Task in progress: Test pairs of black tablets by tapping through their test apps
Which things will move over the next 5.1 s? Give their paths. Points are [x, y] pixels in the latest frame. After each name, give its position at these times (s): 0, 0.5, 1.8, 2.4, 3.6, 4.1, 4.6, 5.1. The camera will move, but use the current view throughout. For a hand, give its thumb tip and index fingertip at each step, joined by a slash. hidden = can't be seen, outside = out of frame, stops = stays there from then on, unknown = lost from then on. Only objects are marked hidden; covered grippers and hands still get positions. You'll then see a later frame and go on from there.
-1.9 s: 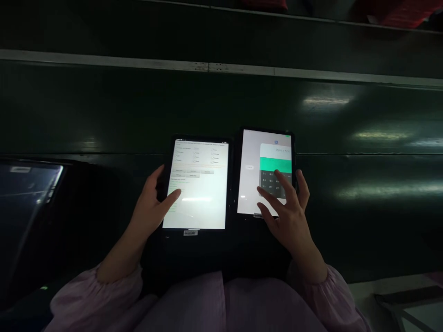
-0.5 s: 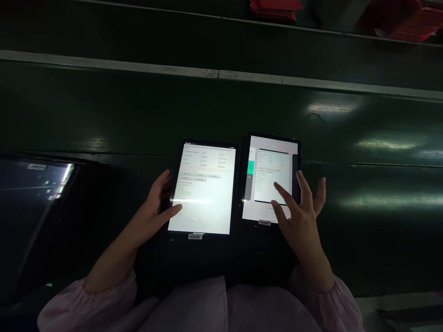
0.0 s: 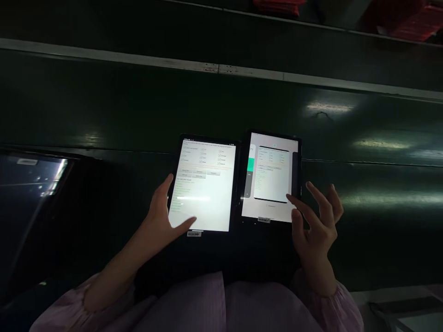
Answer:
left hand: [193, 210]/[165, 172] [184, 210]/[159, 175] [176, 213]/[166, 178] [172, 221]/[163, 178] unknown
right hand: [293, 206]/[284, 195] [292, 206]/[281, 200] [263, 214]/[253, 211] [268, 211]/[258, 210] [295, 177]/[283, 169] [296, 180]/[283, 173] [266, 185]/[257, 178] [295, 176]/[282, 169]

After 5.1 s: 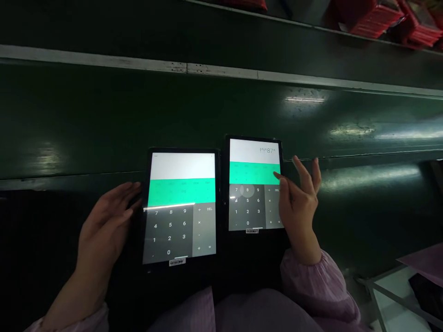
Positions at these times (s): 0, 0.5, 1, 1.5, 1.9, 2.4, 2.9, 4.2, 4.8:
black tablet with white label: [181, 207] [187, 204] [187, 201] [189, 200] [188, 202] [188, 203] [187, 201] stops
left hand: [141, 201]/[127, 185] [146, 191]/[140, 177] [151, 195]/[145, 175] [163, 202]/[153, 171] [155, 202]/[152, 173] [154, 196]/[151, 172] [156, 163]/[155, 143] [155, 168]/[155, 137] [157, 164]/[149, 132]
right hand: [278, 180]/[265, 173] [218, 198]/[207, 192] [208, 195]/[199, 189] [198, 204]/[187, 201] [209, 192]/[199, 190] [241, 174]/[231, 167] [268, 163]/[257, 158] [257, 178]/[247, 182] [261, 161]/[258, 152]

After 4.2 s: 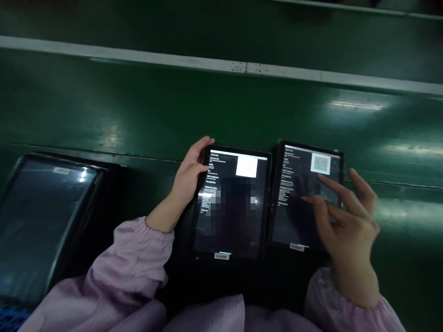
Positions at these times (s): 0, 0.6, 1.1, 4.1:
black tablet with white label: [231, 203] [231, 203] [229, 203] [403, 220]
black tablet with white label: [45, 226] [45, 226] [45, 226] [36, 224]
left hand: [207, 167]/[210, 137] [208, 163]/[206, 133] [213, 162]/[208, 135] outside
right hand: [310, 197]/[296, 198] [317, 179]/[310, 167] [341, 194]/[326, 181] [147, 260]/[134, 246]

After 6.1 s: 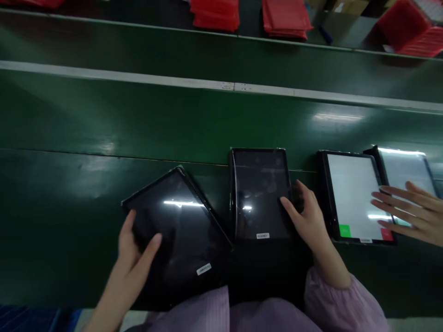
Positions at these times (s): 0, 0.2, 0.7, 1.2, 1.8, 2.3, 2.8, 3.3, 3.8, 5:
black tablet with white label: [261, 195] [260, 196] [259, 198] [256, 198] [255, 200] [257, 201] [264, 199] [280, 195] stops
black tablet with white label: [179, 236] [194, 211] [208, 205] [196, 209] [196, 210] [209, 211] [216, 202] [228, 194] [222, 192] [217, 189]
left hand: [149, 235]/[124, 206] [179, 194]/[170, 173] [232, 170]/[230, 153] [212, 172]/[213, 163] [214, 169]/[215, 167] unknown
right hand: [282, 195]/[291, 180] [276, 194]/[281, 180] [281, 181]/[282, 166] [282, 176]/[280, 160] [282, 172]/[278, 159] [294, 200]/[292, 175] [297, 215]/[299, 190] [292, 217]/[285, 207] [318, 223]/[301, 215] [312, 220]/[296, 213]

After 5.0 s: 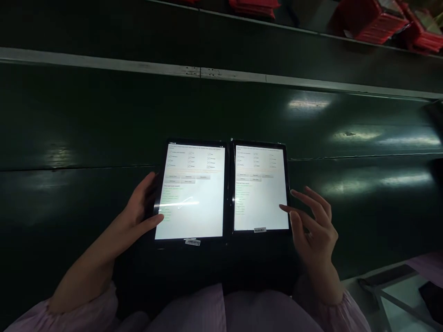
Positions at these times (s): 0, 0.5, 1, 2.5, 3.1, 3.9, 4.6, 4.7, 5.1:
left hand: [162, 209]/[152, 174] [170, 238]/[156, 183] [171, 212]/[147, 173] [160, 221]/[150, 176] [157, 223]/[148, 180] [158, 223]/[146, 178] [157, 201]/[154, 171] [158, 200]/[156, 172] [163, 202]/[159, 175]
right hand: [291, 210]/[275, 205] [271, 224]/[258, 219] [267, 232]/[254, 230] [246, 166]/[243, 154] [296, 189]/[283, 179] [284, 203]/[269, 195] [246, 161]/[241, 153] [244, 160]/[239, 153] [217, 191]/[207, 181]

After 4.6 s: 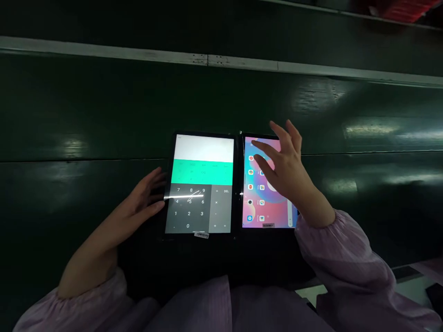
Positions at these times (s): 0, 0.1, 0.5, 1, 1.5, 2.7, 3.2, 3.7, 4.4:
left hand: [167, 194]/[163, 164] [168, 193]/[165, 165] [172, 195]/[167, 168] [166, 191]/[167, 170] [177, 182]/[170, 158] [155, 178]/[147, 182] unknown
right hand: [256, 156]/[251, 146] [254, 154]/[249, 146] [226, 186]/[216, 175] [220, 183]/[211, 172] [216, 189]/[204, 180] [286, 208]/[271, 203] [265, 230]/[253, 224] [280, 200]/[266, 195] [283, 152]/[272, 156]

